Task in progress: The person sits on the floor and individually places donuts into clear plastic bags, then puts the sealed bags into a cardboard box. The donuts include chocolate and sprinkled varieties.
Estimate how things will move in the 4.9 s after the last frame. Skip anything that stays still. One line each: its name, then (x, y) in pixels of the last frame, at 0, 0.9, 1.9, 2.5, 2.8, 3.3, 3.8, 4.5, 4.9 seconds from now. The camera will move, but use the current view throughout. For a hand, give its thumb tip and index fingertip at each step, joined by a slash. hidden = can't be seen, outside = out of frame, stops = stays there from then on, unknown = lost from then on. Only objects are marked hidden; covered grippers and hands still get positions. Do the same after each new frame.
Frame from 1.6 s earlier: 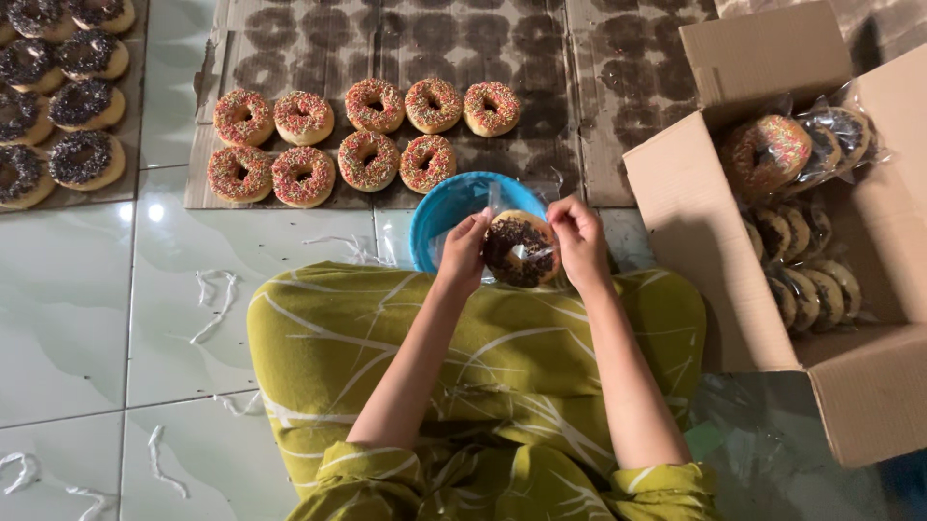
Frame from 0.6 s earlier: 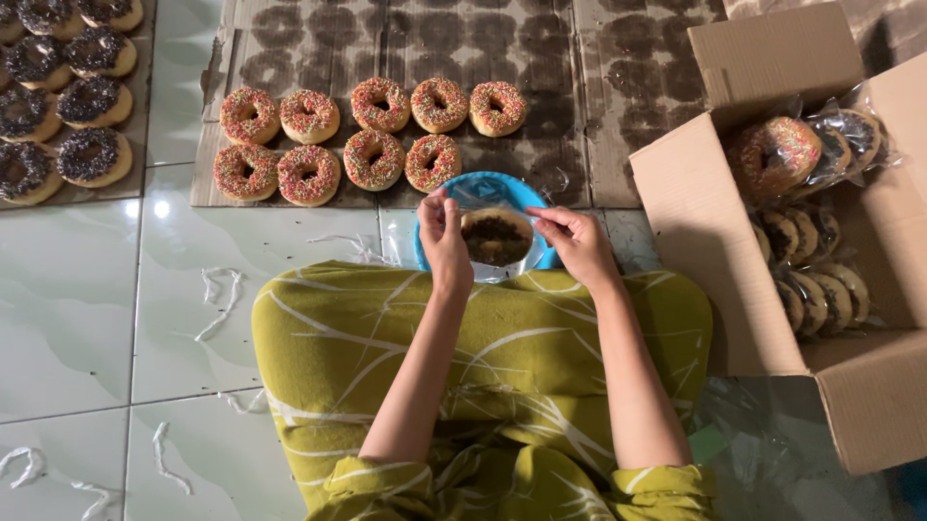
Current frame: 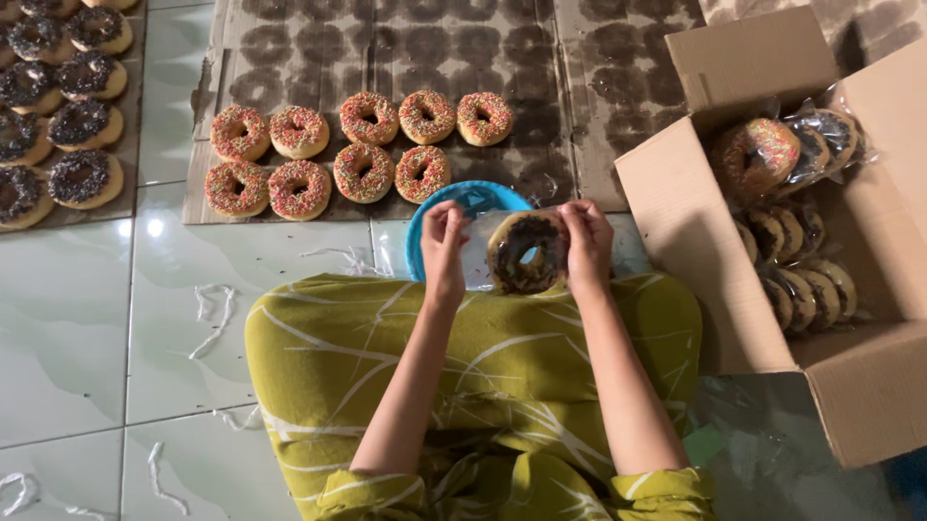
bagged chocolate donut: (527, 253) (728, 168) (847, 122) (763, 161) (787, 137) (694, 187) (688, 185) hidden hidden
bagged sprinkled donut: (758, 156) (758, 156) (777, 133) (742, 138) (736, 111) (719, 117) (726, 115) (762, 135) (767, 161)
left hand: (454, 213)/(459, 211) (628, 154)/(622, 131) (778, 139)/(785, 109) (737, 150)/(745, 131) (745, 99)/(727, 71) (704, 86)/(686, 87) (699, 87)/(689, 85) (760, 142)/(747, 108) (768, 153)/(789, 99)
right hand: (566, 206)/(562, 208) (706, 186)/(733, 177) (834, 149)/(880, 140) (759, 175)/(782, 161) (770, 156)/(795, 153) (665, 184)/(669, 159) (639, 213)/(661, 170) (806, 146)/(797, 148) (776, 170)/(776, 169)

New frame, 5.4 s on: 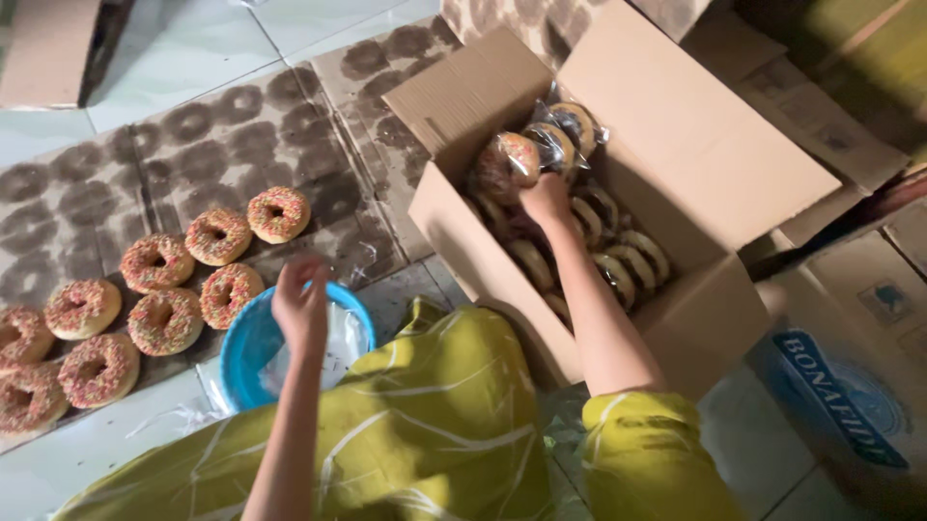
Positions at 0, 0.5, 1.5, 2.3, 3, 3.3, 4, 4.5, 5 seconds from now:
bagged sprinkled donut: (508, 164) (510, 169) (501, 190) stops
clear plastic bag: hidden hidden (282, 338) (282, 364) (217, 400) (228, 369) (186, 327) (206, 319) (209, 321)
left hand: (323, 270)/(318, 262) (314, 372)/(299, 356) (298, 380)/(305, 361) (265, 335)/(254, 345) (161, 458)/(209, 398) (203, 343)/(258, 308) (121, 322)/(142, 307) (141, 317)/(169, 305) (140, 322)/(172, 309)
right hand: (510, 181)/(529, 189) (502, 202)/(526, 211) (313, 327)/(311, 332) (295, 345)/(287, 341) (251, 379)/(202, 396) (215, 370)/(190, 356) (281, 279)/(286, 272) (287, 250)/(301, 184) (290, 224)/(327, 181)

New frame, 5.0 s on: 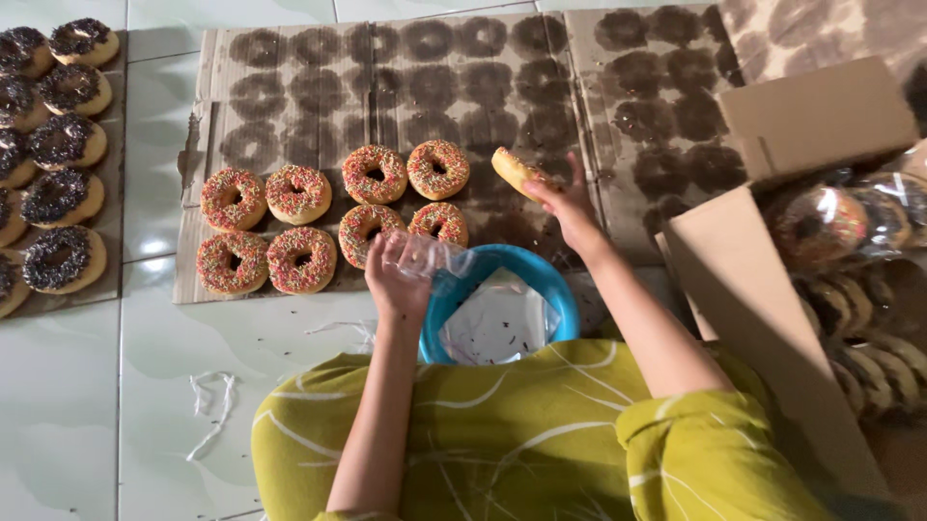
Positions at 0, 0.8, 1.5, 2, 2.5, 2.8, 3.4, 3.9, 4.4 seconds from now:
sprinkled donut: (524, 175) (555, 303) (532, 302) (514, 286) (496, 302) (500, 297) (464, 281) (477, 290) (487, 301)
clear plastic bag: (432, 259) (497, 299) (534, 306) (520, 298) (503, 318) (505, 313) (481, 313) (495, 321) (496, 317)
left hand: (378, 240)/(397, 234) (464, 290)/(440, 246) (522, 315)/(528, 298) (516, 318)/(516, 299) (441, 286)/(489, 268) (443, 283)/(499, 269) (413, 284)/(454, 270) (432, 285)/(464, 278) (439, 295)/(483, 277)
right hand: (529, 186)/(570, 151) (561, 336)/(618, 265) (534, 343)/(606, 282) (569, 311)/(566, 315) (524, 371)/(522, 360) (514, 375)/(508, 362) (512, 375)/(509, 369) (510, 412)/(511, 414) (532, 350)/(537, 326)

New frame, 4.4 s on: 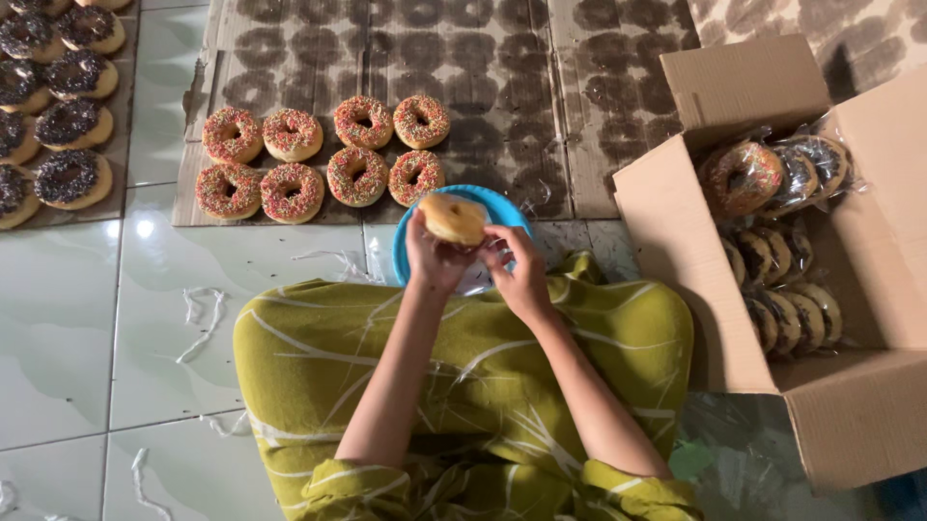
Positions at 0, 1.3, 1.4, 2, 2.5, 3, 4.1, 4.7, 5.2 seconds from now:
sprinkled donut: (453, 219) (482, 265) (482, 266) (480, 256) (500, 262) (500, 268) (743, 155) (750, 157) (749, 166)
clear plastic bag: (459, 232) (483, 254) (482, 254) (480, 256) (496, 259) (498, 265) (744, 150) (751, 154) (749, 163)
left hand: (412, 214)/(454, 206) (450, 218)/(452, 225) (448, 219)/(449, 226) (447, 219)/(440, 229) (450, 218)/(444, 230) (460, 221)/(485, 225) (466, 274)/(443, 239) (462, 273)/(445, 250) (458, 270)/(451, 263)
right hand: (485, 253)/(491, 232) (517, 247)/(516, 236) (520, 248)/(517, 235) (521, 238)/(512, 228) (542, 221)/(536, 226) (539, 218)/(528, 224) (728, 168)/(767, 163) (702, 179)/(753, 156) (719, 175)/(746, 167)

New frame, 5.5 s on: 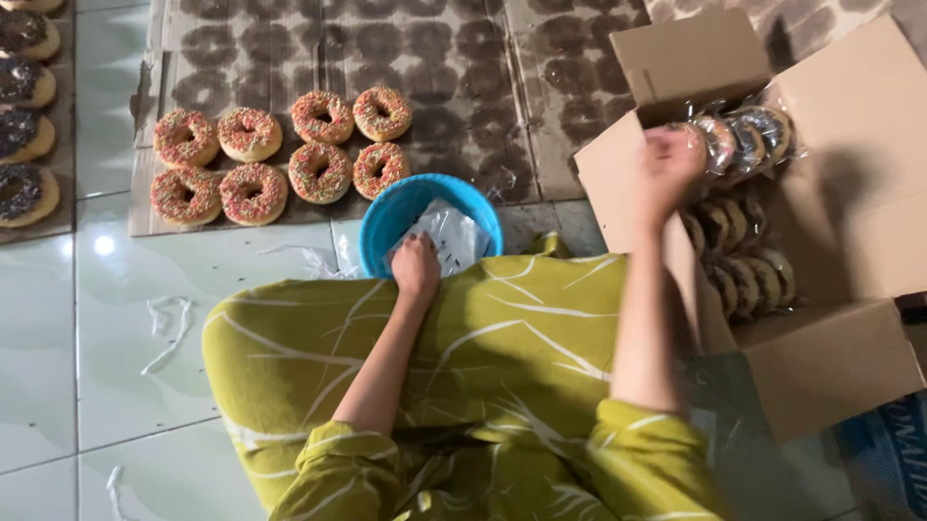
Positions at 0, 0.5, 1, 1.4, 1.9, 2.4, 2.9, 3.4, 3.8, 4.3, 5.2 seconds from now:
sprinkled donut: (381, 169) (381, 169) (381, 169) (381, 169) (381, 169) (381, 169) (381, 169) (381, 169) (400, 177) (413, 157) (421, 234)
clear plastic bag: (445, 236) (447, 239) (438, 242) (444, 248) (450, 250) (439, 266) (424, 227) (343, 205) (340, 205) (341, 203) (418, 230)
left hand: (431, 249)/(427, 249) (425, 257)/(412, 205) (416, 191)/(412, 191) (450, 221)/(439, 226) (444, 214)/(445, 235) (432, 247)/(463, 238) (381, 208)/(417, 191) (282, 201)/(303, 195) (272, 213)/(308, 204) (265, 225)/(308, 217) (390, 221)/(389, 202)
right hand: (647, 148)/(650, 145) (503, 208)/(508, 207) (488, 218)/(486, 213) (467, 235)/(458, 225) (492, 222)/(476, 255) (444, 263)/(384, 245) (399, 256)/(396, 206) (443, 143)/(437, 140) (433, 159)/(430, 166) (469, 160)/(451, 142) (441, 268)/(459, 232)

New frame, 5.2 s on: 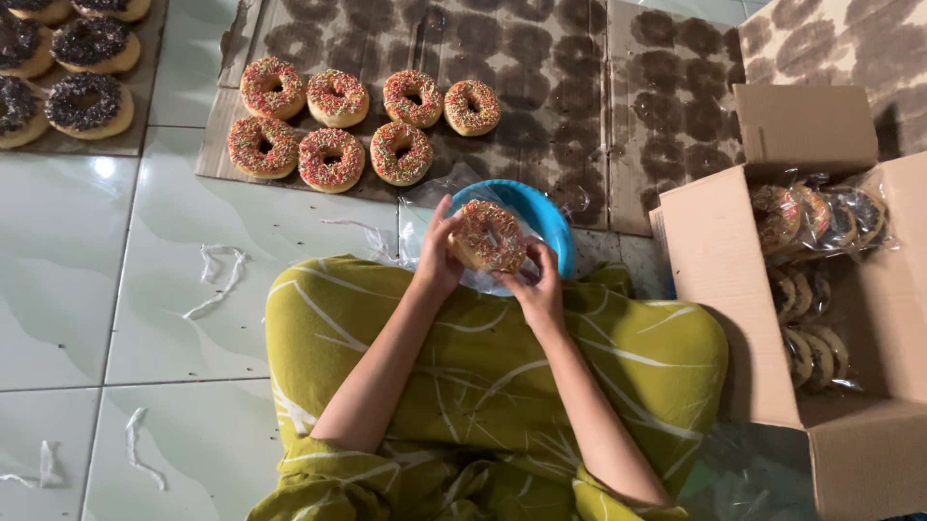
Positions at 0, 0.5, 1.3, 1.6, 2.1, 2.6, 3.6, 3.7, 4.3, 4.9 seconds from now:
sprinkled donut: (488, 237) (495, 229) (480, 237) (478, 239) (472, 247) (466, 255) (533, 309) (532, 309) (545, 298) (574, 324)
clear plastic bag: (478, 232) (498, 237) (488, 250) (484, 252) (484, 259) (468, 263) (530, 298) (531, 299) (542, 293) (565, 316)
left hand: (455, 217)/(451, 197) (490, 242)/(500, 232) (432, 214)/(483, 218) (425, 214)/(484, 219) (429, 221)/(476, 223) (416, 241)/(468, 230) (499, 263)/(500, 267) (497, 261)/(497, 266) (509, 261)/(504, 262) (505, 269)/(527, 256)
right hand: (495, 275)/(520, 242) (496, 268)/(526, 247) (501, 290)/(500, 286) (478, 303)/(481, 288) (474, 337)/(482, 339) (553, 276)/(556, 253) (578, 284)/(568, 277) (576, 288)/(569, 278) (593, 292)/(582, 272) (629, 275)/(617, 267)

